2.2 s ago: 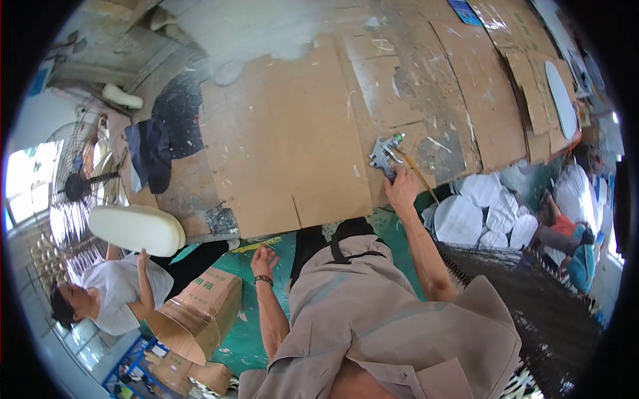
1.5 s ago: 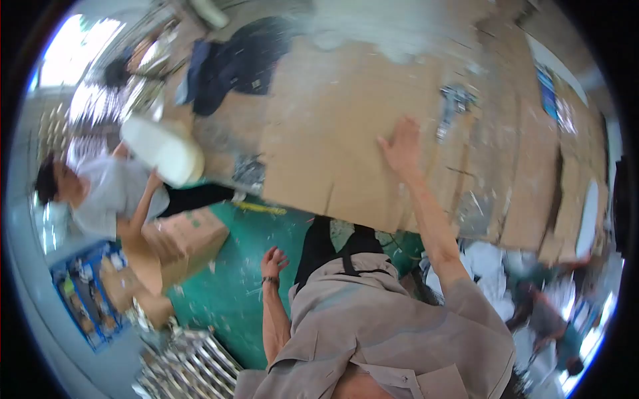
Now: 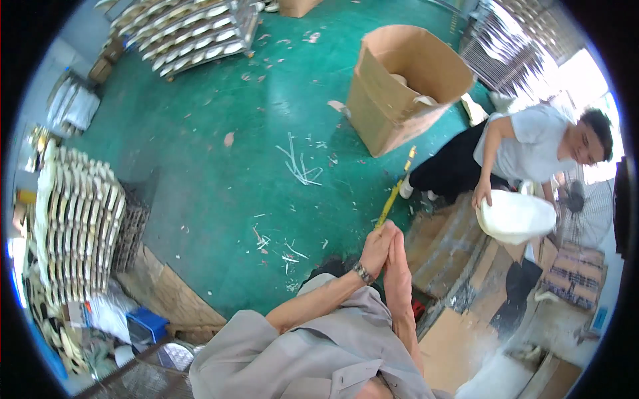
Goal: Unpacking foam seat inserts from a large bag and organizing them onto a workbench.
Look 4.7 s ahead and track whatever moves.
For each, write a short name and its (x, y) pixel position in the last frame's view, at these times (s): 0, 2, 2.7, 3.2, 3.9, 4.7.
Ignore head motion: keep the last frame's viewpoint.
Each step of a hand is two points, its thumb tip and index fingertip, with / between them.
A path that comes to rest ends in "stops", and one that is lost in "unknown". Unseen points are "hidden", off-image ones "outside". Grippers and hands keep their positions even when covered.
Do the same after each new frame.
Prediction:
left hand: (396, 226)/(399, 234) outside outside outside/(438, 2) (500, 35)/(494, 38) (514, 98)/(515, 101)
right hand: (411, 254)/(395, 227) outside outside outside (500, 26)/(500, 37) (503, 78)/(500, 83)

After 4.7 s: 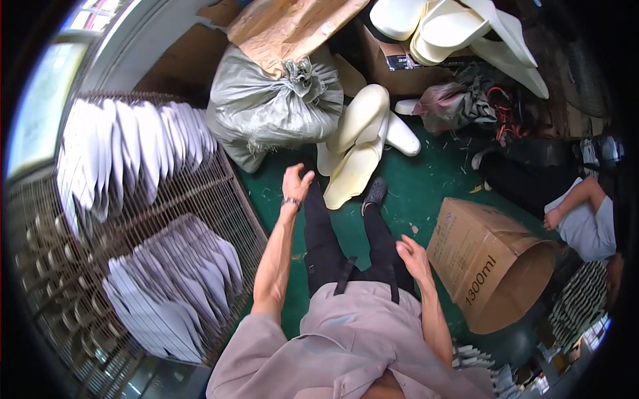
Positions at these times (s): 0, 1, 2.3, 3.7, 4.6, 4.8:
large gray-green woven sack: (277, 103) (268, 107) (345, 323) (393, 318) (446, 298) (464, 288)
open cardboard box with foam inserts: (489, 263) (489, 263) (489, 263) (497, 275) (474, 314) (475, 308)
left hand: (312, 173)/(301, 164) (209, 128)/(214, 123) (313, 360)/(318, 354) (357, 354)/(365, 345) (423, 338)/(424, 324) (449, 327)/(449, 315)
right hand: (399, 248)/(403, 237) (364, 249)/(371, 242) (406, 315)/(409, 302) (466, 333)/(468, 334) (439, 352)/(439, 352) (444, 342)/(445, 342)

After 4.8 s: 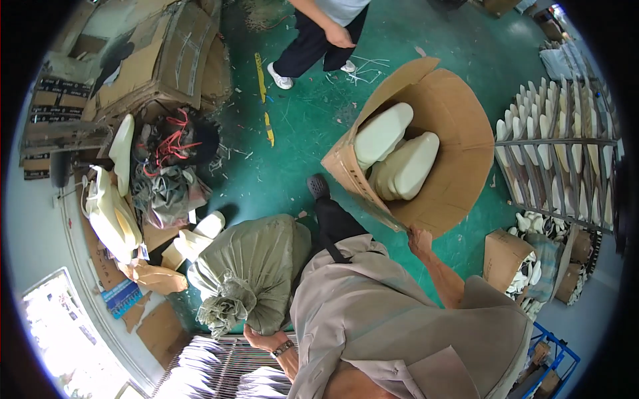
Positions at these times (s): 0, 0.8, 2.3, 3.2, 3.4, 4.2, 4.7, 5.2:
large gray-green woven sack: (252, 271) (213, 176) (223, 159) (246, 91) (254, 72) (209, 58) stops
left hand: (244, 324)/(249, 310) (194, 241)/(202, 225) (209, 140)/(210, 133) (279, 61)/(277, 68) (287, 44)/(280, 52) (240, 31)/(242, 38) (224, 45)/(236, 53) (218, 14)/(212, 19)
right hand: (413, 235)/(414, 232) (366, 161)/(372, 163) (218, 121)/(213, 132) (236, 67)/(237, 69) (243, 46)/(242, 51) (207, 31)/(206, 38) (207, 24)/(207, 30) (205, 34)/(209, 40)

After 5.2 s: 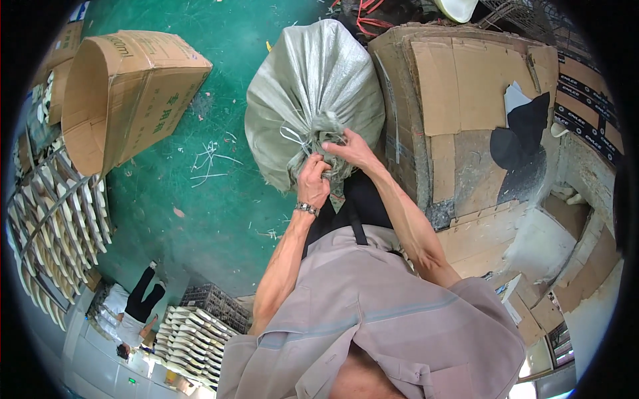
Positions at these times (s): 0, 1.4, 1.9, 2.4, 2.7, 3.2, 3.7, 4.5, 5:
large gray-green woven sack: (315, 102) (327, 123) (322, 122) (326, 124) (327, 129) (323, 129) (321, 130) (322, 141) (323, 139)
yellow utility knife: (533, 71) (524, 63) (502, 84) (364, 179) (362, 178) (361, 175) (358, 184) (353, 193) (348, 196)
left hand: (321, 176)/(328, 165) (316, 167)/(306, 163) (320, 177)/(301, 167) (328, 176)/(317, 163) (330, 178)/(320, 164) (331, 179)/(327, 173) (331, 181)/(328, 173) (335, 187)/(333, 177) (335, 188)/(321, 174)
right hand: (335, 138)/(336, 133) (528, 70)/(526, 72) (497, 80)/(496, 72) (362, 193)/(364, 172) (361, 193)/(366, 171) (365, 187)/(366, 170) (367, 190)/(361, 181) (359, 199)/(363, 190) (357, 202)/(360, 189)

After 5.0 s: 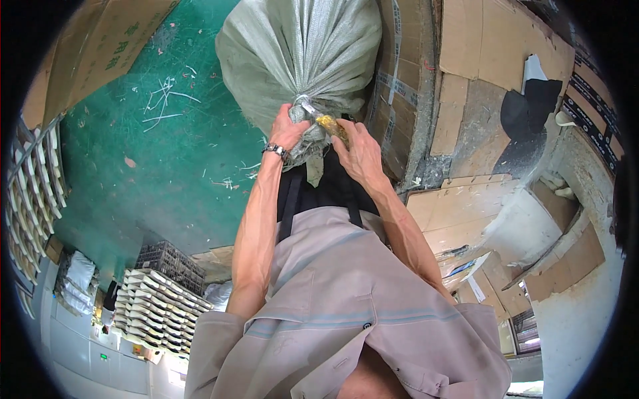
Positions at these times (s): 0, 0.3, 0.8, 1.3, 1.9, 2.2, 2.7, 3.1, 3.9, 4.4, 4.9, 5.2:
yellow utility knife: (329, 125) (333, 122) (326, 122) (343, 130) (329, 124) (322, 118) (325, 134) (332, 128) (327, 129) (320, 124) (325, 127) (331, 137)
left hand: (307, 122)/(289, 105) (309, 121)/(292, 106) (281, 107)/(297, 107) (306, 98)/(302, 106) (305, 109)/(301, 104) (302, 111)/(297, 105) (304, 125)/(301, 115) (299, 121)/(294, 107) (295, 119)/(289, 103) stops
right hand: (337, 139)/(343, 122) (341, 133)/(345, 122) (331, 134)/(331, 125) (349, 143)/(353, 132) (335, 137)/(336, 129) (326, 135)/(330, 134) (324, 151)/(330, 155) (334, 144)/(338, 144) (327, 144)/(330, 148) (322, 135)/(327, 142) (325, 140)/(328, 146) (330, 148)/(332, 153)

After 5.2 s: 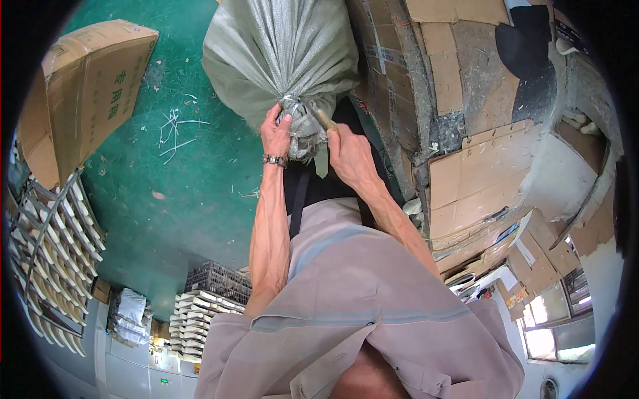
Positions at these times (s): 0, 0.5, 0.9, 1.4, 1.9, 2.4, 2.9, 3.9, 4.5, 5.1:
large gray-green woven sack: (281, 60) (284, 58) (279, 57) (290, 56) (292, 58) (293, 36) (307, 17) (286, 35) (285, 41) (282, 52)
yellow utility knife: (324, 120) (321, 116) (338, 92) (336, 98) (350, 73) (307, 10) (515, 33) (544, 41) stops
white tie string: (290, 99) (290, 99) (290, 99) (309, 94) (283, 105) (343, 123) (290, 92) (221, 83) (202, 96) (219, 154)
left hand: (289, 115)/(283, 101) (291, 111)/(284, 96) (284, 106)/(281, 95) (292, 90)/(284, 99) (262, 123)/(259, 132) (334, 148)/(334, 165) (278, 116)/(284, 128) (217, 91)/(218, 94) (201, 92)/(200, 90) (196, 178)/(174, 149)
right hand: (330, 131)/(336, 137) (329, 131)/(335, 137) (325, 103)/(342, 99) (329, 116)/(334, 104) (336, 85)/(335, 88) (291, 28)/(309, 30) (506, 34)/(515, 38) (360, 94)/(360, 102) (289, 72)/(311, 55) (358, 73)/(354, 57)

